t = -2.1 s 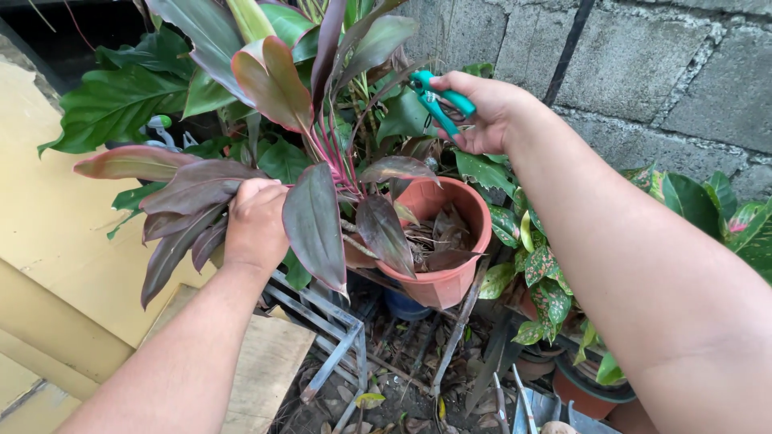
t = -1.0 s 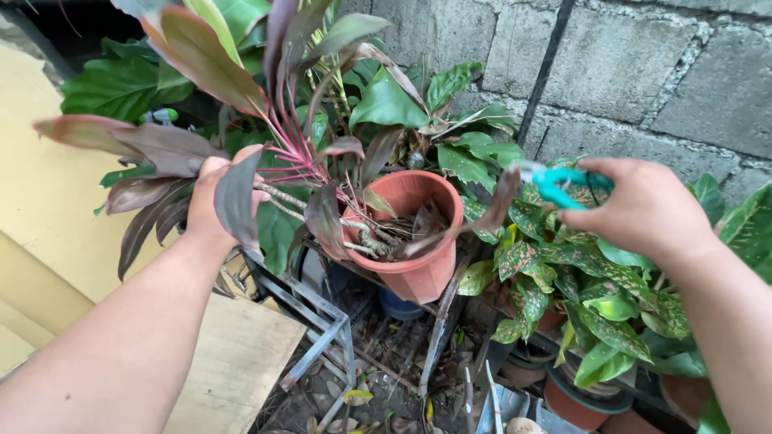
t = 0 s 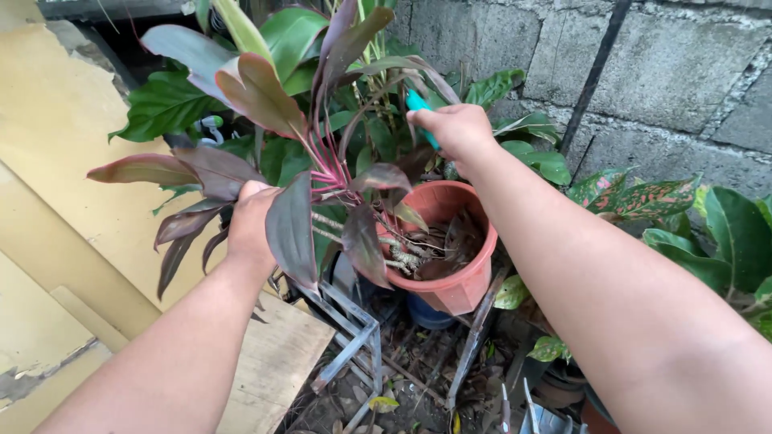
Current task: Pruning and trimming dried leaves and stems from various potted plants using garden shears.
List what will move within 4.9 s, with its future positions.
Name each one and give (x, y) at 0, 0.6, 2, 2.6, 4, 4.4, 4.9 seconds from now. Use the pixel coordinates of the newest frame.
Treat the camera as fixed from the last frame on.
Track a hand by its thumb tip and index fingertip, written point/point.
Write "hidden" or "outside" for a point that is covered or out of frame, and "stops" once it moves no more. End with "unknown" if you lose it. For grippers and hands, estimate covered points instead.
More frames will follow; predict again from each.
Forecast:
teal garden shears: (419, 108) (410, 101) (409, 105) (408, 97) (728, 171) (486, 214) (495, 179)
left hand: (293, 211)/(295, 211) (291, 203)/(300, 188) (295, 210)/(301, 196) (293, 210)/(301, 197) (293, 207)/(294, 205) (292, 210)/(294, 211) (290, 208)/(299, 196)
right hand: (410, 116)/(423, 123) (399, 102)/(412, 106) (409, 115)/(419, 118) (403, 105)/(419, 110) (728, 167)/(681, 169) (504, 217)/(489, 226) (498, 183)/(482, 196)

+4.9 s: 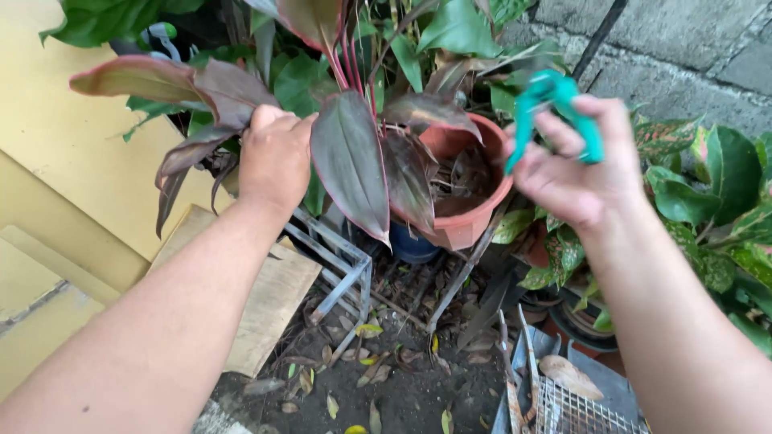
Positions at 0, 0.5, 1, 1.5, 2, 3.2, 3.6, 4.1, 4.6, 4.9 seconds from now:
teal garden shears: (549, 106) outside (452, 7) (457, 11) (663, 21) outside outside outside hidden hidden
purple-leaved ti plant: (350, 96) (365, 98) (360, 94) (358, 92) (373, 81) (400, 112) (400, 112) (400, 112) hidden hidden
left hand: (310, 133)/(320, 120) (320, 137)/(330, 117) (315, 143)/(327, 117) (315, 143)/(326, 116) (325, 138)/(335, 111) (267, 274)/(310, 253) outside outside/(47, 271) (425, 345)/(466, 318) outside
right hand: (554, 110)/(528, 124) outside outside/(440, 7) outside/(453, 4) (687, 31)/(645, 42) outside outside outside unknown

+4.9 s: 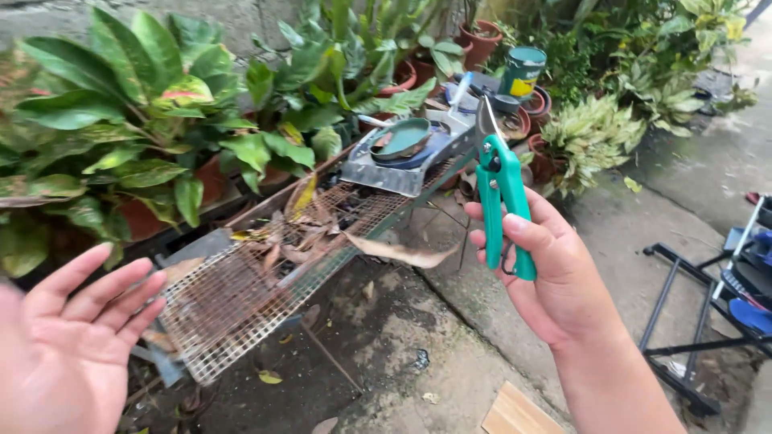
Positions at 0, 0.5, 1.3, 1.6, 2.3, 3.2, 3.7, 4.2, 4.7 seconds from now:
teal garden shears: (499, 181) (593, 155) (688, 116) (631, 97) (649, 125) (708, 92) (762, 101) (721, 92) (673, 69)
left hand: (13, 284)/(99, 251) (318, 143)/(358, 141) (431, 56)/(459, 64) (431, 28)/(459, 39) (432, 19)/(454, 30) (591, 24)/(592, 31) (657, 33)/(664, 45) (621, 33)/(630, 44) (616, 8)/(616, 20)
right hand: (510, 219)/(491, 182) (623, 171)/(575, 156) (699, 133)/(673, 118) (623, 116)/(608, 98) (644, 128)/(636, 131) (703, 98)/(696, 100) (753, 105)/(745, 107) (709, 98)/(712, 96) (665, 74)/(666, 74)

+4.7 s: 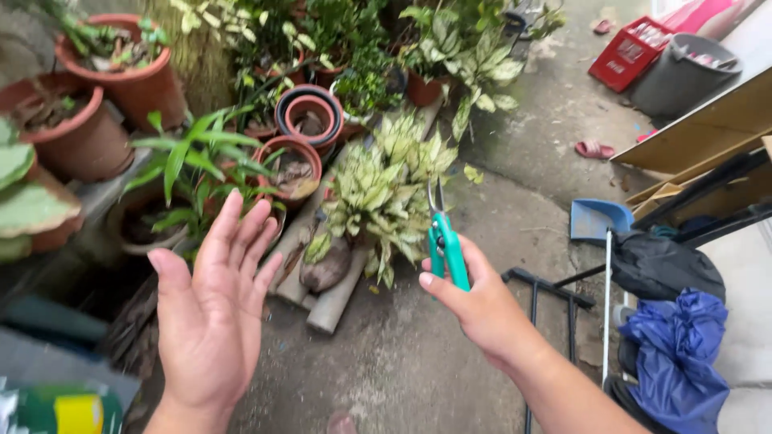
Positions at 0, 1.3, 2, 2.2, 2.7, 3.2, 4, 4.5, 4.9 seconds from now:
teal garden shears: (444, 241) (539, 10) (493, 25) (472, 33) (451, 81) outside outside outside outside
left hand: (147, 258)/(242, 194) (293, 55)/(339, 31) outside outside unknown
right hand: (427, 276)/(436, 239) (525, 28)/(528, 16) (483, 43)/(492, 30) (463, 51)/(472, 30) (455, 71)/(444, 74) (506, 8)/outside outside outside outside

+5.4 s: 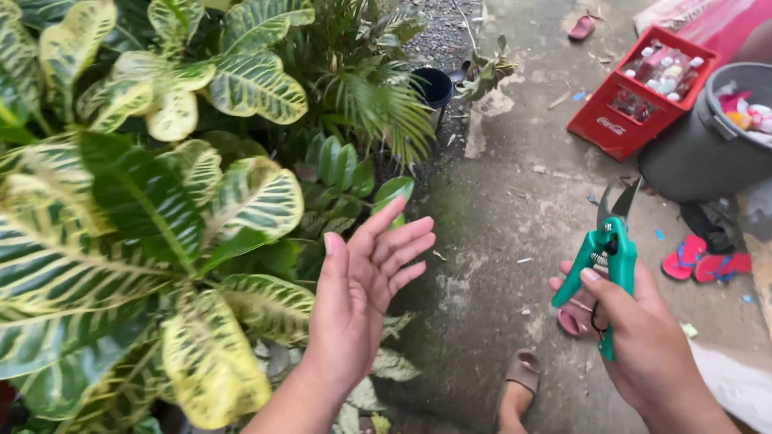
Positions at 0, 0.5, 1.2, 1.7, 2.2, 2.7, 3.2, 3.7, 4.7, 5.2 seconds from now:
teal garden shears: (610, 253) (747, 140) outside outside outside outside outside outside outside outside
left hand: (329, 234)/(405, 200) (652, 92)/(653, 91) outside outside outside outside outside outside outside outside
right hand: (595, 273)/(586, 253) (731, 159)/(730, 144) outside outside outside outside outside outside outside outside

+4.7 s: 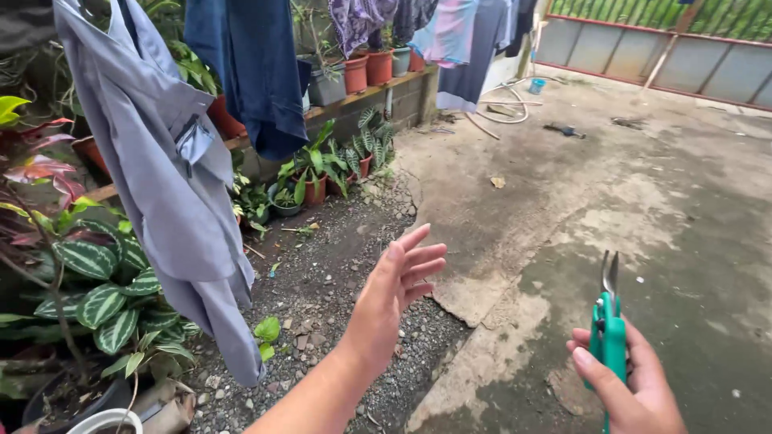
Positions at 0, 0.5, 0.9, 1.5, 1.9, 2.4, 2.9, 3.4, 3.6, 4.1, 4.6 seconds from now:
teal garden shears: (607, 335) (531, 198) (471, 160) (452, 124) (456, 94) (442, 70) (407, 84) (314, 108) (301, 120) (287, 125) (273, 98)
navy blue shorts: (251, 72) (251, 72) (251, 72) (251, 72) (251, 72) (251, 72) (251, 72) (227, 111) (215, 121) hidden hidden
left hand: (388, 244)/(427, 229) (371, 169)/(393, 167) (355, 133)/(371, 135) (387, 125)/(391, 129) (385, 91)/(380, 92) (350, 90)/(345, 81) (327, 106)/(319, 99) (260, 84)/(258, 81) (244, 92)/(250, 86) (226, 114)/(202, 112) (199, 92)/(180, 88)
right hand: (583, 358)/(600, 319) (520, 220)/(529, 198) (462, 169)/(469, 156) (450, 132)/(448, 122) (455, 101)/(447, 96) (446, 79)/(430, 77) (413, 92)/(393, 89) (327, 119)/(307, 111) (315, 130)/(296, 123) (296, 131)/(282, 129) (282, 106)/(267, 102)

